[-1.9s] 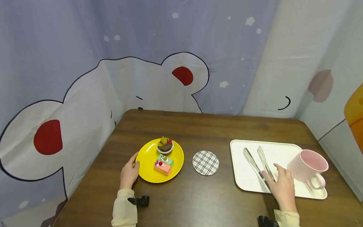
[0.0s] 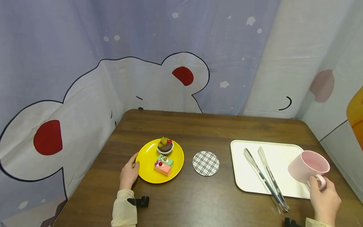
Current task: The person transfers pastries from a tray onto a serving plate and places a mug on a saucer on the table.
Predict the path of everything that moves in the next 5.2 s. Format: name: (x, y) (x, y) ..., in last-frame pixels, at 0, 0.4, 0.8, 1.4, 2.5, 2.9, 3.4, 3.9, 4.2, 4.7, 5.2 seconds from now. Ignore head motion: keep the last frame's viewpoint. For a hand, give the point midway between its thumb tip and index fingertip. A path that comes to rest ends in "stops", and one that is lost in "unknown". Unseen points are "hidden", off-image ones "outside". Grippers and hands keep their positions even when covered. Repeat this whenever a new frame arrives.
pink mug: (309, 167) (307, 167) (307, 169) (306, 170) (305, 169) (304, 170) (309, 168) (304, 165) (296, 163) (278, 160) (259, 155)
right hand: (315, 176) (310, 179) (303, 179) (301, 178) (302, 180) (302, 180) (310, 181) (305, 180) (297, 179) (281, 174) (264, 169)

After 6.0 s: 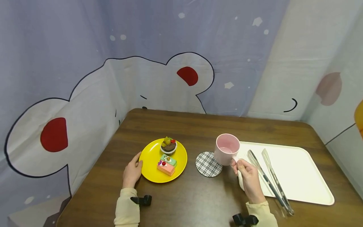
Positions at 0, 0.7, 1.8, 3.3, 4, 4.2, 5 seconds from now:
pink mug: (226, 149) (212, 150) (210, 153) stops
right hand: (232, 163) (218, 162) (214, 163) (213, 165) stops

